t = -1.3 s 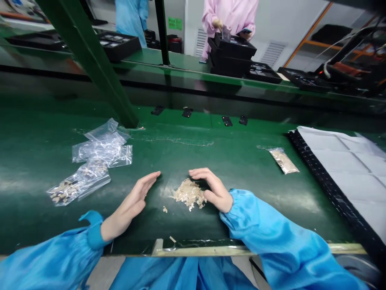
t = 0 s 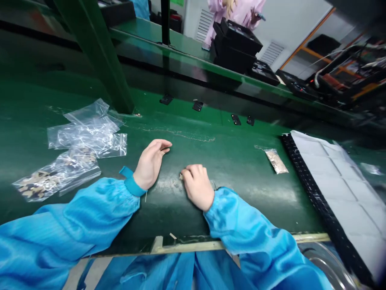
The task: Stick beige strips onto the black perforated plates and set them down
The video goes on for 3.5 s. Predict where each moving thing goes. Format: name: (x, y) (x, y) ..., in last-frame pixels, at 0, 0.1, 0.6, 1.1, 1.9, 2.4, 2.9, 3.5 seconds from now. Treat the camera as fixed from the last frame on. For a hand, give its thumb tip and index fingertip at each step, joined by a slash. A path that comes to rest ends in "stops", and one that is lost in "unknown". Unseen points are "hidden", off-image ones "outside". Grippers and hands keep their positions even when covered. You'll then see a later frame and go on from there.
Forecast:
pile of small beige strips: (182, 176) (191, 178) (211, 172) (232, 166) (227, 174) (232, 185) (234, 185) (232, 162)
left hand: (161, 143)/(168, 144) (163, 145)/(169, 146) (169, 154)/(173, 156) (168, 153)/(172, 158) (217, 168)/(219, 161) (224, 138)/(228, 145) (241, 158)/(246, 162) (209, 148)/(212, 150)
right hand: (183, 179)/(179, 174) (194, 170)/(188, 171) (186, 174)/(186, 173) (248, 152)/(239, 159) (245, 160)/(227, 161) (254, 160)/(238, 165) (248, 186)/(239, 176) (240, 154)/(240, 145)

